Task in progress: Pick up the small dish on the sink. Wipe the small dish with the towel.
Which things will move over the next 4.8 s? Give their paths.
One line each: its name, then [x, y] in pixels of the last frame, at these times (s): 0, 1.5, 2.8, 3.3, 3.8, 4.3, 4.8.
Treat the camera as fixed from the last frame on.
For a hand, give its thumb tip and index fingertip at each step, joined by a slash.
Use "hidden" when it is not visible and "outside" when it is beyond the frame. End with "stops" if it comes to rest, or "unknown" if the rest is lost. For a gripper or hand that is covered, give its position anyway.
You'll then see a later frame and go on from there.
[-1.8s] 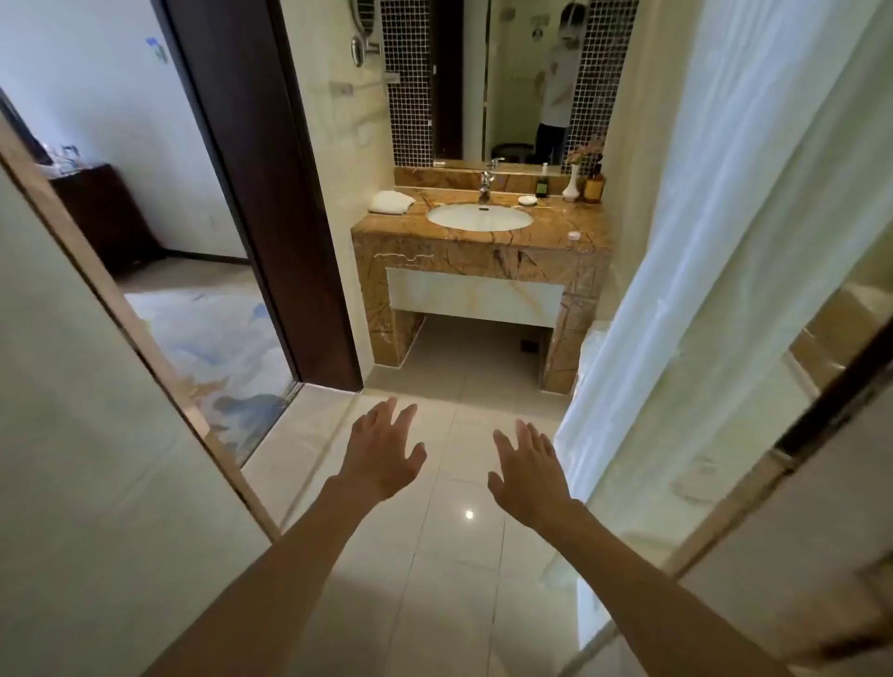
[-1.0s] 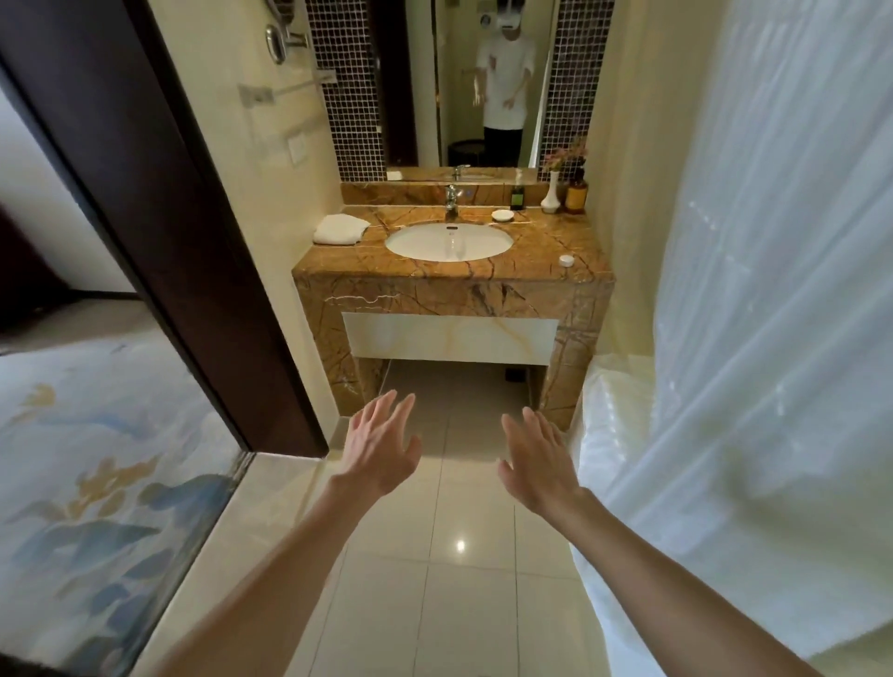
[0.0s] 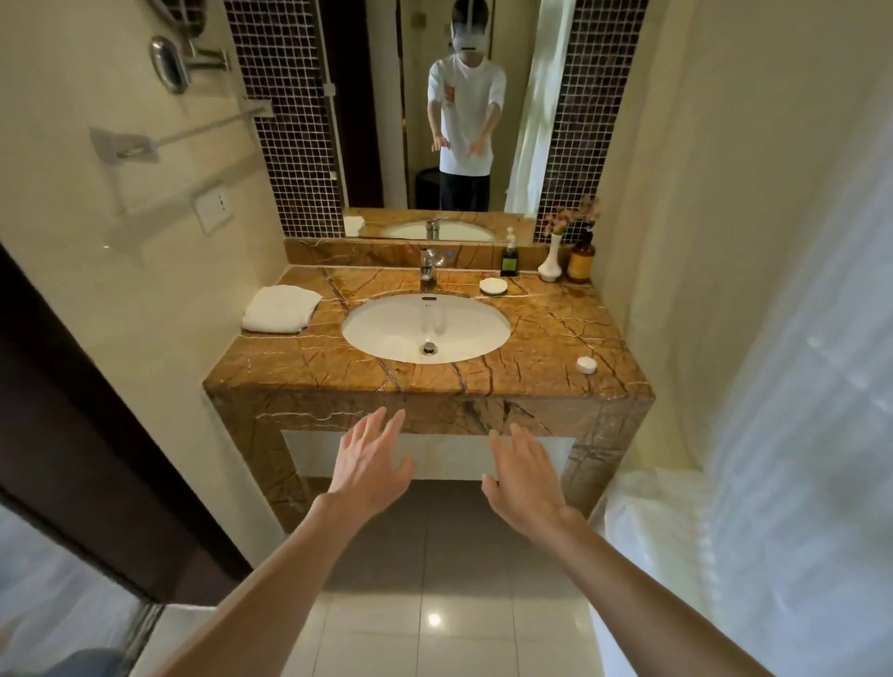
small white dish: [493, 286] [493, 286] [493, 288] [471, 293] [457, 303] [416, 306] [342, 313]
left hand: [410, 453]/[398, 406] [467, 283]/[464, 271] [481, 292]/[486, 292] [468, 305]/[471, 300] [457, 311]/[458, 310] [411, 305]/[405, 311] [341, 315]/[332, 316]
right hand: [483, 467]/[493, 424] [492, 295]/[495, 282] [502, 277]/[502, 285] [479, 280]/[482, 282] [462, 290]/[462, 293] [431, 298]/[426, 300] [359, 308]/[358, 307]

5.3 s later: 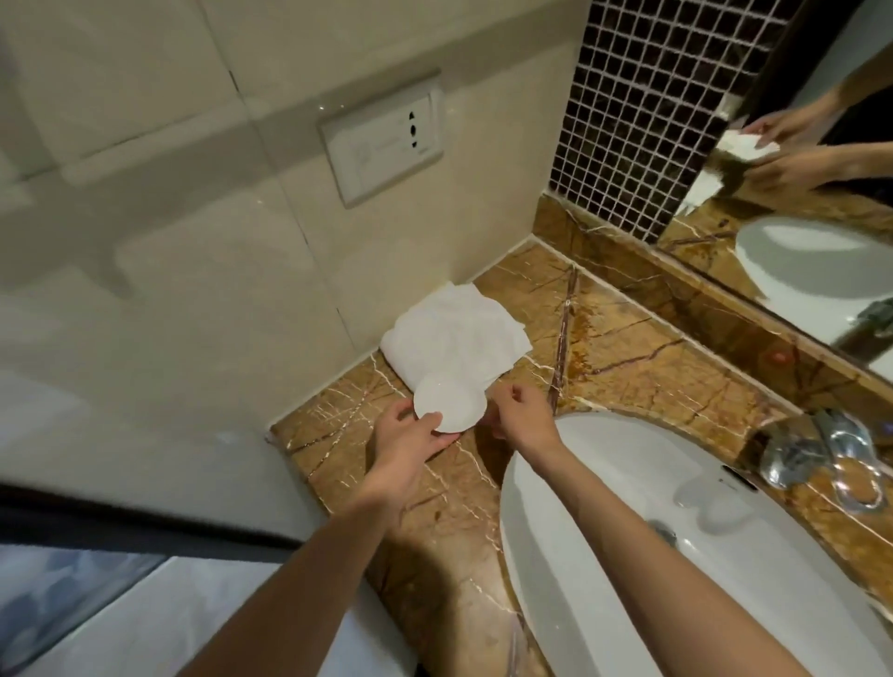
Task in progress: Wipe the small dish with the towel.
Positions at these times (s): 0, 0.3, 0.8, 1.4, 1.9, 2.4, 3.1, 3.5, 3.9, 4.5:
small white dish: [449, 401] [431, 373] [422, 357] [417, 354] [402, 347] [399, 347] [395, 345] [399, 345] [398, 349] [400, 352]
left hand: [441, 420]/[421, 401] [424, 389]/[408, 377] [417, 370]/[405, 364] [417, 369]/[398, 355] [416, 367]/[408, 348] [417, 365]/[400, 343] [407, 366]/[396, 348] [410, 371]/[401, 350] [410, 373]/[403, 351] [408, 373]/[405, 357]
right hand: [496, 387]/[492, 407] [479, 351]/[509, 322] [464, 344]/[480, 343] [447, 370]/[467, 363] [428, 349]/[421, 344] [420, 345]/[402, 342] [444, 404]/[425, 378] [448, 403]/[428, 381] [425, 368]/[407, 364] [429, 382]/[413, 378]

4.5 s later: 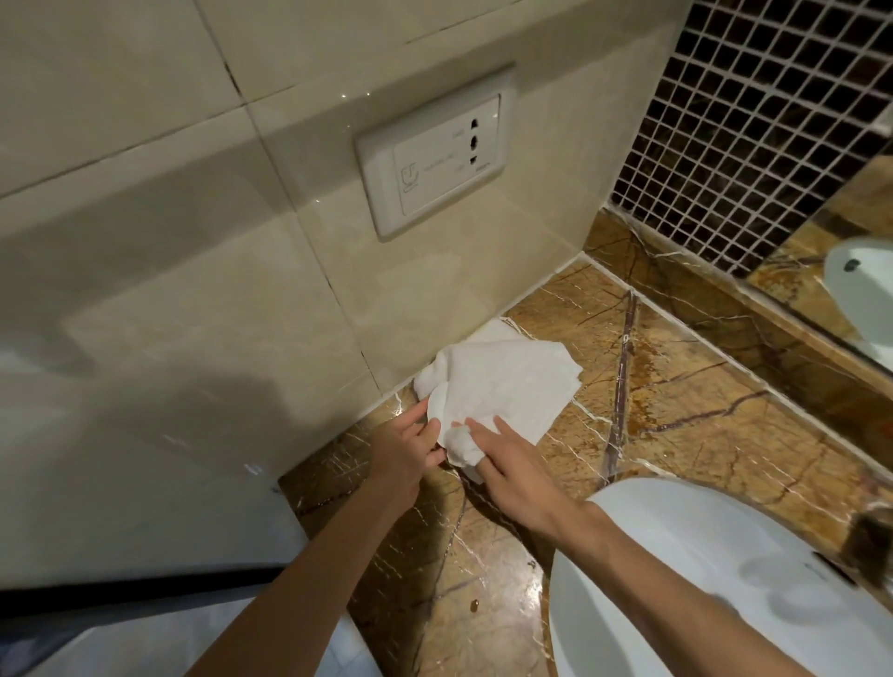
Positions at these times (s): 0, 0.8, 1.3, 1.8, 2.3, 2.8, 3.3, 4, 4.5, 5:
small white dish: [437, 409] [444, 417] [443, 418] [441, 414] [454, 419] [488, 399] [475, 405] [456, 414] [453, 416] [450, 408]
left hand: [442, 428]/[438, 404] [439, 428]/[432, 407] [438, 429]/[434, 409] [440, 429]/[440, 408] [437, 426]/[435, 406] [488, 464]/[482, 416] [479, 401]/[486, 422] [452, 409]/[460, 412] [443, 405]/[451, 408] [454, 417]/[450, 442]
right hand: [469, 444]/[449, 434] [496, 451]/[473, 434] [477, 439]/[461, 418] [490, 463]/[464, 461] [515, 442]/[496, 447] [537, 405]/[533, 396] [528, 400]/[534, 403] [489, 395]/[479, 412] [472, 419]/[451, 436] [477, 391]/[460, 407]

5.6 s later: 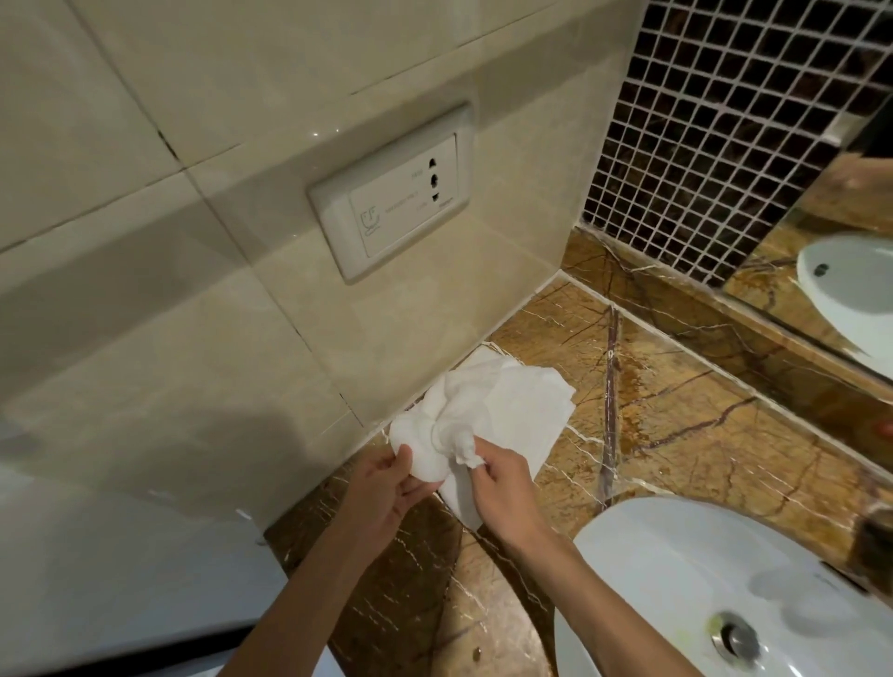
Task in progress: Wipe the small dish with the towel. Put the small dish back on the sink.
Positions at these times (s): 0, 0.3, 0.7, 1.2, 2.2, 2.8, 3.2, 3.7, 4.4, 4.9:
small white dish: [420, 447] [431, 462] [430, 459] [461, 428] [447, 441] [451, 442] [457, 435] [486, 441] [650, 593] outside
white hand towel: [488, 420] [492, 421] [490, 422] [496, 418] [496, 416] [498, 419] [508, 421] [490, 397] stops
left hand: [415, 448]/[428, 443] [420, 460]/[434, 450] [414, 455]/[428, 444] [443, 475]/[457, 439] [433, 441]/[441, 438] [440, 450]/[443, 441] [432, 448]/[434, 422] [459, 466]/[450, 428] [606, 575]/[606, 546] outside
right hand: [469, 452]/[463, 478] [480, 447]/[476, 464] [483, 453]/[478, 473] [528, 423]/[510, 435] [479, 449]/[454, 455] [504, 453]/[478, 461] [566, 428]/[574, 410] [519, 439]/[509, 445] [706, 630]/[682, 641] outside

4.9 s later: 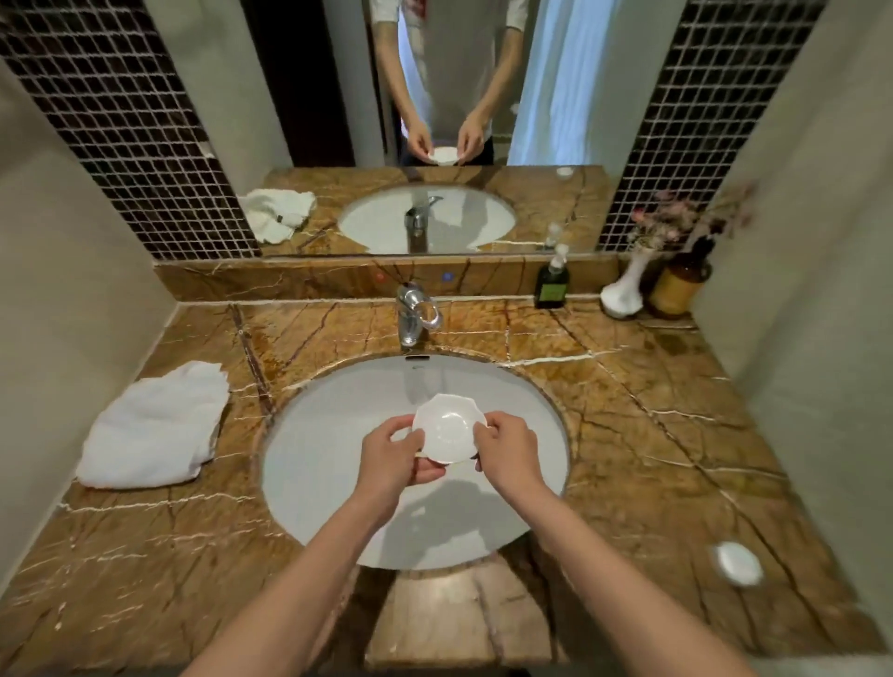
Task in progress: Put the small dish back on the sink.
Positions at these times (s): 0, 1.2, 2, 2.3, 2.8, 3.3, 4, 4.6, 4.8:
small white dish: [449, 427] [521, 360] [519, 325] stops
left hand: [418, 436]/[422, 419] [509, 334]/[523, 333] [499, 342]/[504, 339] [490, 338]/[496, 336] [490, 333]/[498, 338] [492, 324]/[499, 330] [526, 372]/[520, 346] [608, 483]/[591, 438] [633, 508]/[615, 460]
right hand: [483, 430]/[482, 449] [534, 337]/[527, 334] [538, 334]/[538, 332] [530, 333]/[530, 337] [530, 338]/[534, 341] [527, 328]/[531, 344] [542, 365]/[540, 346] [639, 489]/[630, 441] [668, 525]/[657, 469]

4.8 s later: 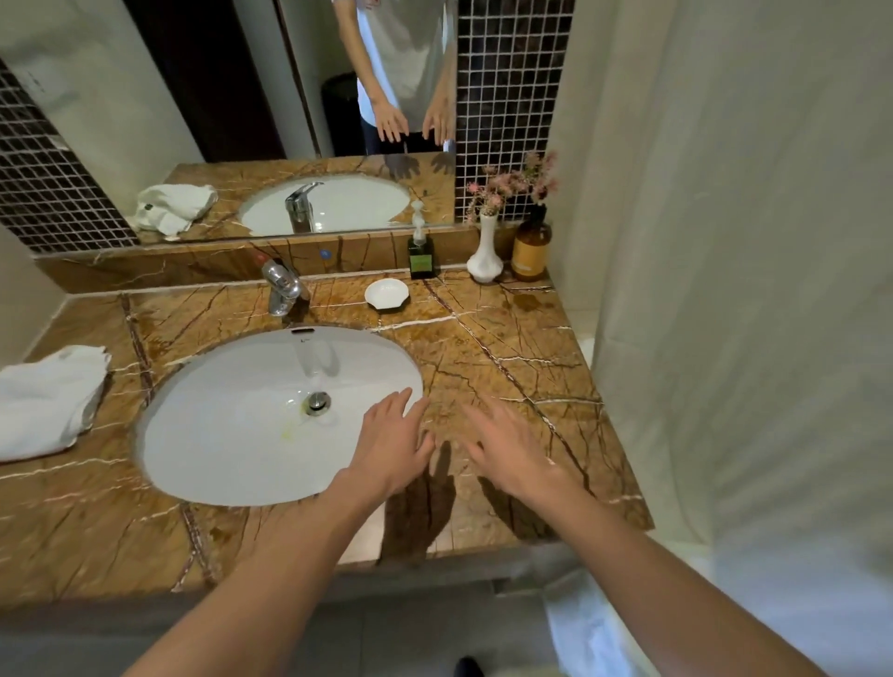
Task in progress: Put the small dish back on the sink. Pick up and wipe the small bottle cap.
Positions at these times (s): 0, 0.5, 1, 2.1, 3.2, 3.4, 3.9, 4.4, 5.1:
small round white cap: hidden [541, 474] [535, 472] [589, 469] [433, 362] [411, 335] [390, 297] [382, 293] hidden
small round white cap: hidden [539, 485] hidden [551, 473] [395, 355] [375, 335] [360, 309] [362, 300] [389, 282]
left hand: [430, 427]/[425, 391] [473, 480]/[470, 449] [510, 492]/[505, 448] [554, 490]/[545, 452] [405, 368]/[388, 338] [384, 347]/[369, 320] [370, 319]/[359, 299] [373, 310]/[362, 291] [396, 295]/[385, 273]
right hand: [465, 439]/[459, 396] [546, 499]/[541, 458] [534, 485]/[520, 443] [586, 477]/[582, 439] [432, 362]/[428, 347] [408, 336]/[408, 326] [388, 297]/[389, 286] [381, 296]/[380, 284] [410, 287]/[403, 280]

